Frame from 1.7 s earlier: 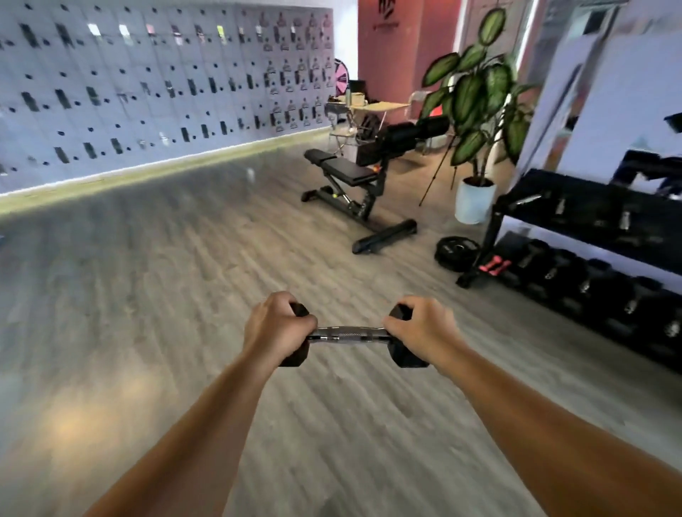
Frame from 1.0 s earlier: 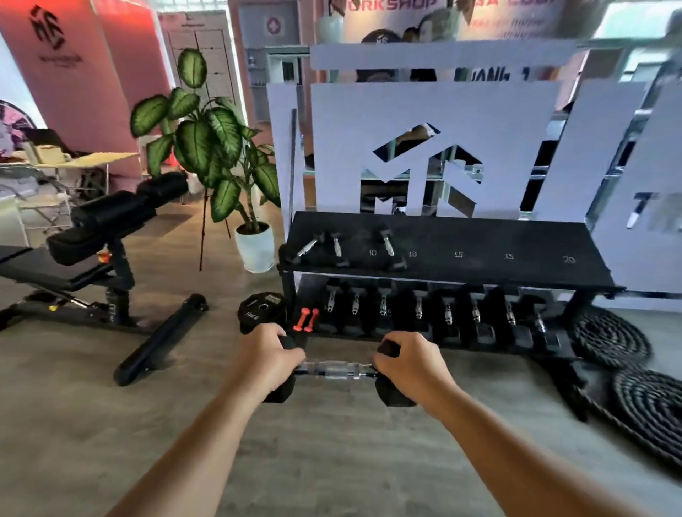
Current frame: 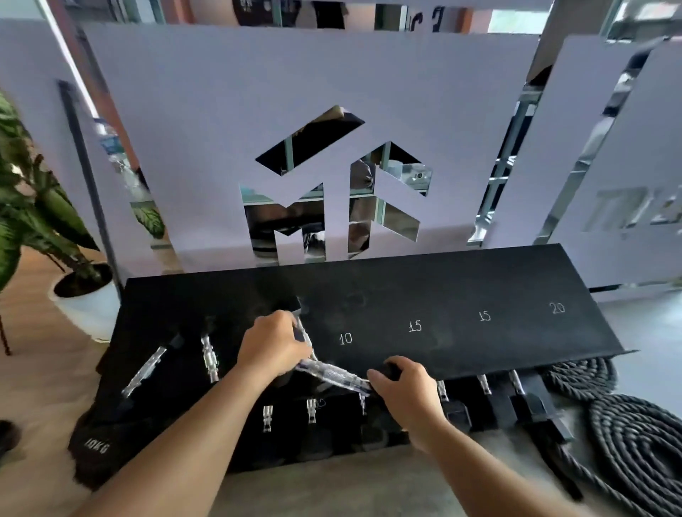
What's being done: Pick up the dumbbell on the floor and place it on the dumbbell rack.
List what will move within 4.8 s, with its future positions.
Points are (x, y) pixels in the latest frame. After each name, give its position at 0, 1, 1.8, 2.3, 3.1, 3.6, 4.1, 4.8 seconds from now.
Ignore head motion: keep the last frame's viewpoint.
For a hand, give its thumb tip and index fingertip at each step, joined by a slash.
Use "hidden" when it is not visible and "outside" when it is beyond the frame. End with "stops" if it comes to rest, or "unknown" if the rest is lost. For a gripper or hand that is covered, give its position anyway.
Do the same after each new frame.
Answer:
small black hex dumbbell with chrome handle: (334, 375) (343, 314) (350, 316) hidden hidden hidden hidden hidden
left hand: (303, 348)/(297, 342) (335, 300)/(335, 292) (301, 268)/(286, 274) (93, 419)/(54, 442) unknown
right hand: (368, 369)/(378, 372) (357, 333)/(366, 340) (321, 283)/(325, 284) (148, 378)/(143, 366) unknown

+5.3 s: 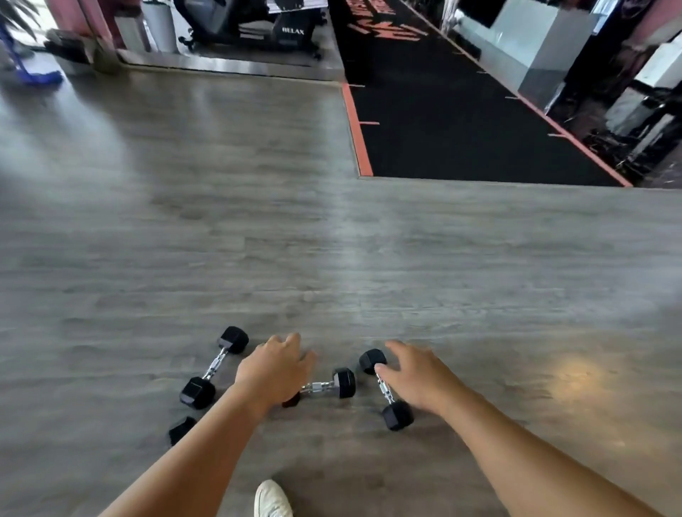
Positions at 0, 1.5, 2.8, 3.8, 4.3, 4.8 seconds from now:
medium black hex dumbbell with chrome handle: (319, 387) (318, 386) outside hidden hidden hidden
left hand: (311, 347)/(298, 352) (301, 381)/(294, 373) outside unknown
right hand: (375, 360)/(383, 348) (332, 379)/(338, 367) outside unknown

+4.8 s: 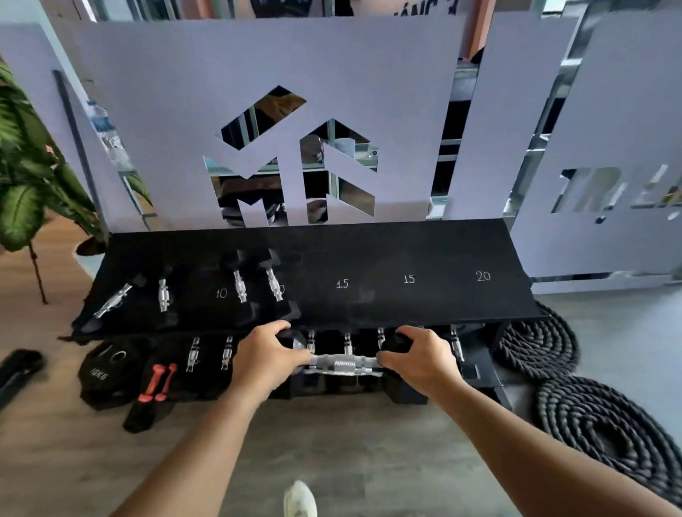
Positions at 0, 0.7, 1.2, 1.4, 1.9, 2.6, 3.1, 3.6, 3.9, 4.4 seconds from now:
medium black hex dumbbell with chrome handle: (343, 365) (350, 239) (355, 251) (357, 257) (360, 254) hidden hidden hidden hidden hidden
left hand: (317, 346)/(297, 318) (339, 241)/(336, 229) (351, 250)/(360, 237) (359, 255)/(371, 238) (341, 217)/(325, 217) (95, 325)/(53, 353) unknown
right hand: (378, 349)/(393, 338) (369, 259)/(374, 266) (366, 276)/(377, 286) (367, 284)/(379, 293) (353, 217)/(364, 215) (128, 301)/(130, 298) unknown

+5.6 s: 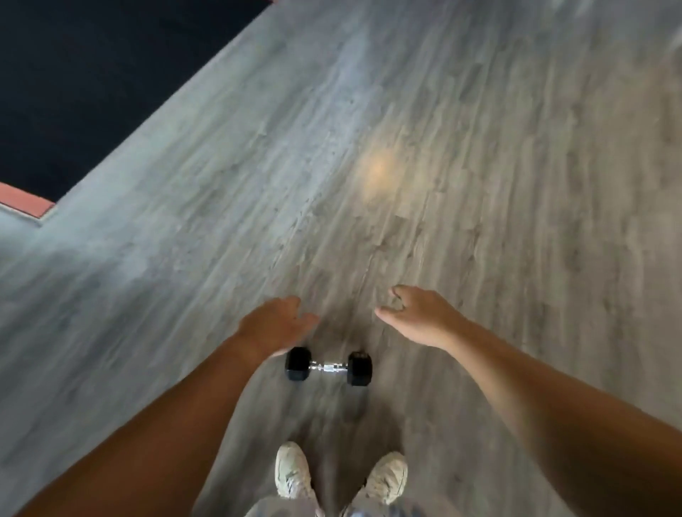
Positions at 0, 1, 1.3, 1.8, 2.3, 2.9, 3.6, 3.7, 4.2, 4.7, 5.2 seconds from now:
medium black hex dumbbell with chrome handle: (329, 367) (329, 367) (341, 361) (540, 347) hidden hidden hidden hidden hidden hidden hidden
left hand: (316, 313)/(297, 310) (316, 364)/(308, 353) (325, 358)/(316, 351) (502, 313)/(488, 286) outside unknown
right hand: (374, 307)/(389, 293) (345, 363)/(352, 363) (361, 359)/(368, 360) (614, 364)/(634, 375) unknown

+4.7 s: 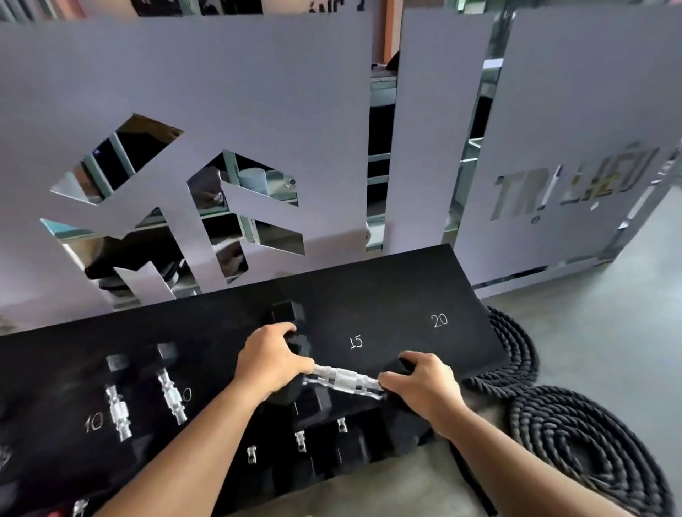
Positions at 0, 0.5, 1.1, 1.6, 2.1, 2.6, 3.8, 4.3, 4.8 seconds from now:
medium black hex dumbbell with chrome handle: (345, 381) (355, 320) (361, 343) stops
left hand: (316, 363)/(300, 324) (340, 299)/(333, 277) (349, 316)/(339, 301) (269, 276)/(247, 280) outside unknown
right hand: (384, 376)/(401, 375) (376, 319)/(384, 325) (383, 323)/(391, 329) (304, 274)/(309, 267) outside unknown

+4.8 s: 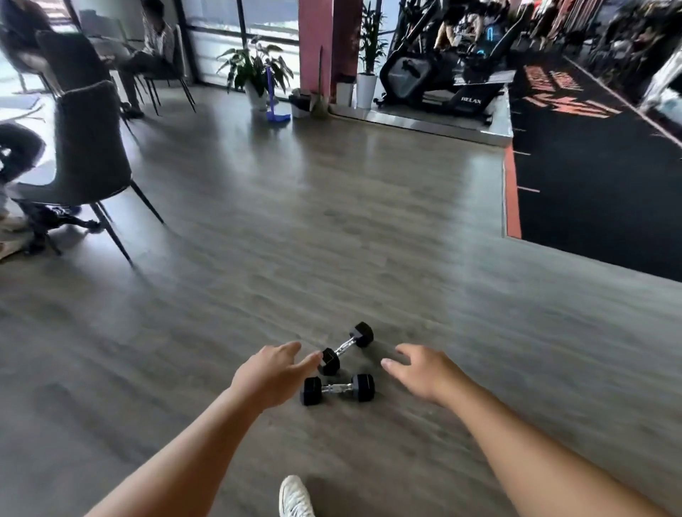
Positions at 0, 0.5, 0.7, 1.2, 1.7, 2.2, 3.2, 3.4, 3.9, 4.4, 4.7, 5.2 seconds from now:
large black hex dumbbell with chrome handle: (338, 388) (338, 388) (337, 387) (336, 398) (342, 394) (408, 337) hidden hidden hidden hidden hidden hidden
left hand: (320, 350)/(299, 355) (319, 343)/(308, 350) (322, 369)/(308, 368) (326, 382)/(313, 373) (331, 377)/(322, 369) (394, 302)/(390, 284) unknown
right hand: (379, 359)/(393, 346) (358, 346)/(367, 348) (352, 368)/(360, 369) (348, 382)/(357, 372) (360, 379)/(367, 374) (440, 322)/(455, 313) unknown

